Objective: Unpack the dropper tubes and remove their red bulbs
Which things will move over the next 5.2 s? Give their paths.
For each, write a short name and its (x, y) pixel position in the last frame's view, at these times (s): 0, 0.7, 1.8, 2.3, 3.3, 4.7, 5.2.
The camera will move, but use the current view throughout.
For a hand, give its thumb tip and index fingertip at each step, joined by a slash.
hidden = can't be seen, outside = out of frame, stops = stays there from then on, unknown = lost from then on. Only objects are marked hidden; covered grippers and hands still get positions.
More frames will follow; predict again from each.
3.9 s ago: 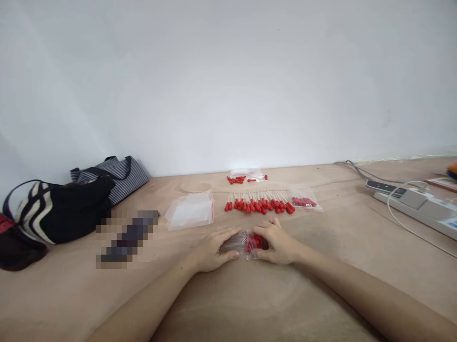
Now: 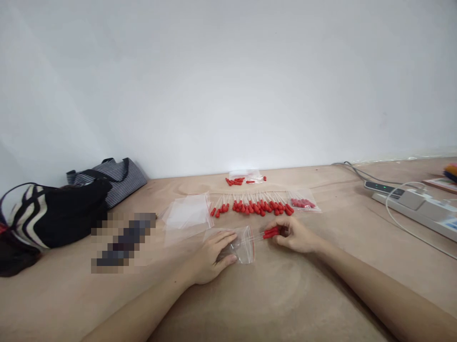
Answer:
clear zip bag: (233, 247) (234, 249) (234, 249) (234, 250) (179, 212) (182, 217) (182, 217)
clear zip bag: (303, 200) (303, 200) (300, 199) (301, 200) (275, 217) (244, 250) (240, 252)
bunch of red-bulb droppers: (268, 234) (255, 226) (215, 209) stops
left hand: (235, 258)/(238, 236) (245, 226)/(249, 226) (223, 193)/(222, 193) (241, 252)/(238, 236) (200, 213)/(197, 205) (250, 233)/(257, 228) (260, 232)/(259, 237)
right hand: (277, 240)/(266, 235) (258, 231)/(258, 227) (305, 200)/(309, 200) (300, 201)/(309, 207) (286, 204)/(288, 210) (259, 240)/(268, 250) (262, 243)/(266, 250)

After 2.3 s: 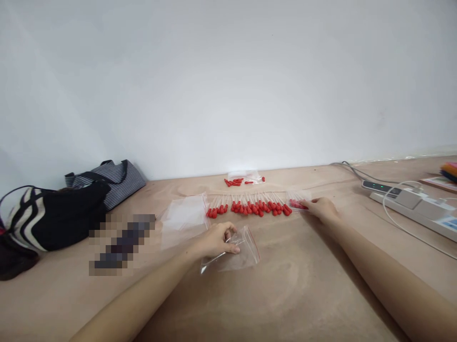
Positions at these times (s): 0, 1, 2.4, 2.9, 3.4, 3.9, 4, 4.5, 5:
clear zip bag: (232, 252) (178, 214) (180, 220) stops
clear zip bag: (299, 200) (273, 218) (242, 251) (238, 254) (237, 255) (236, 257) (236, 257) (234, 259) (235, 262)
left hand: (240, 253)/(237, 237) (199, 214)/(196, 207) (248, 234)/(256, 229) (259, 233)/(258, 238) (253, 235)/(254, 242) (252, 234)/(253, 240) (252, 235)/(253, 241) (250, 234)/(251, 243) (251, 238)/(256, 240)
right hand: (299, 201)/(308, 208) (284, 204)/(286, 210) (257, 241)/(266, 251) (260, 245)/(264, 251) (255, 244)/(263, 252) (263, 238)/(261, 240) (264, 241)/(260, 243) (259, 239)/(256, 246) (261, 242)/(262, 250)

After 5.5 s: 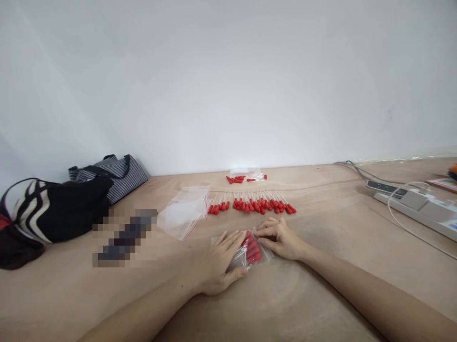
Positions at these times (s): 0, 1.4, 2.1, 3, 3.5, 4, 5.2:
clear zip bag: (244, 251) (240, 248) (239, 248) (232, 247) (230, 254) (226, 248) (235, 248)
bunch of red-bulb droppers: hidden (245, 252) (247, 248) (265, 209) (240, 224) (228, 200) (226, 204)
left hand: (247, 271)/(249, 234) (242, 263)/(243, 230) (242, 263)/(246, 232) (236, 228)/(239, 223) (238, 212)/(240, 213) (239, 186)/(237, 186) (235, 261)/(237, 228)
right hand: (259, 242)/(250, 238) (250, 264)/(253, 246) (251, 261)/(251, 255) (274, 217)/(274, 213) (247, 241)/(246, 232) (257, 236)/(255, 238) (251, 251)/(236, 239)

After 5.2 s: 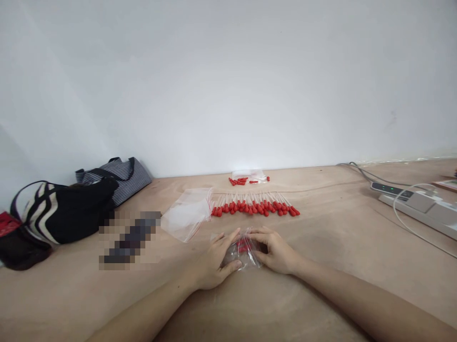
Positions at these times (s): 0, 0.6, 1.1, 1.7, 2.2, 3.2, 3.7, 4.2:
clear zip bag: (239, 251) (241, 251) (241, 248) (240, 249) (239, 249) (230, 253) (190, 206) (186, 213)
bunch of red-bulb droppers: (243, 246) (254, 248) (278, 208) (231, 209) (218, 208) stops
left hand: (239, 264)/(240, 230) (240, 262)/(241, 235) (237, 252)/(241, 238) (235, 203)/(233, 198) (230, 190)/(228, 192) (228, 239)/(227, 239) (191, 200)/(193, 198) (206, 215)/(205, 208)
right hand: (255, 253)/(240, 242) (259, 256)/(257, 250) (289, 213)/(292, 210) (261, 240)/(262, 238) (262, 246)/(266, 249) (262, 245)/(266, 248) (263, 245)/(266, 249) (262, 246)/(258, 232)

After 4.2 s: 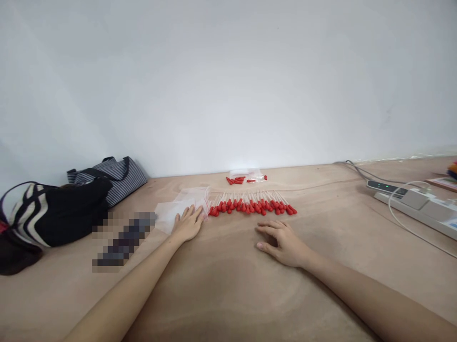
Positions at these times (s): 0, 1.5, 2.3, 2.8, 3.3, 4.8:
red dropper bulb: hidden (243, 209) (240, 230) (240, 230) (242, 228) (233, 221)
clear dropper tube: hidden hidden (250, 228) (250, 229) (251, 227) (255, 216)
left hand: (203, 215)/(201, 207) (246, 213)/(248, 207) (243, 233)/(246, 228) (240, 231)/(240, 235) (243, 230)/(245, 231) (234, 226)/(234, 223)
right hand: (259, 246)/(255, 231) (263, 241)/(258, 229) (252, 234)/(247, 233) (252, 232)/(247, 233) stops

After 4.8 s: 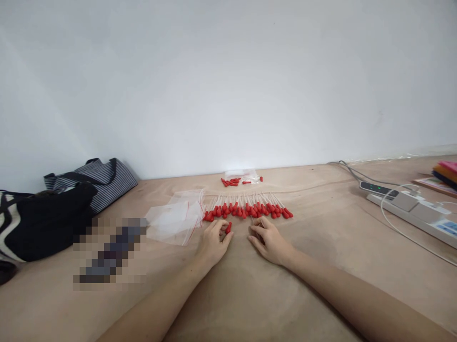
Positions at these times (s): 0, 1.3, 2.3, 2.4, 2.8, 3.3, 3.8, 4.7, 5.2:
red dropper bulb: hidden (238, 235) (247, 240) (247, 241) (247, 241) (248, 242) (240, 237) (214, 226) hidden
clear dropper tube: hidden (250, 225) (255, 240) (255, 239) (255, 239) (255, 239) (260, 230) (251, 226) (244, 232)
left hand: (230, 232)/(230, 229) (234, 241)/(239, 239) (246, 242)/(248, 243) (246, 242)/(248, 244) (244, 243)/(247, 246) (245, 242)/(247, 246) (238, 238)/(242, 240) (224, 224)/(221, 223) (244, 216)/(243, 215)
right hand: (252, 237)/(250, 237) (258, 241)/(251, 225) (255, 237)/(251, 238) (256, 236)/(253, 239) (254, 240)/(252, 241) (256, 241)/(255, 243) (263, 233)/(259, 233) (255, 238)/(253, 231) (259, 235)/(257, 234)

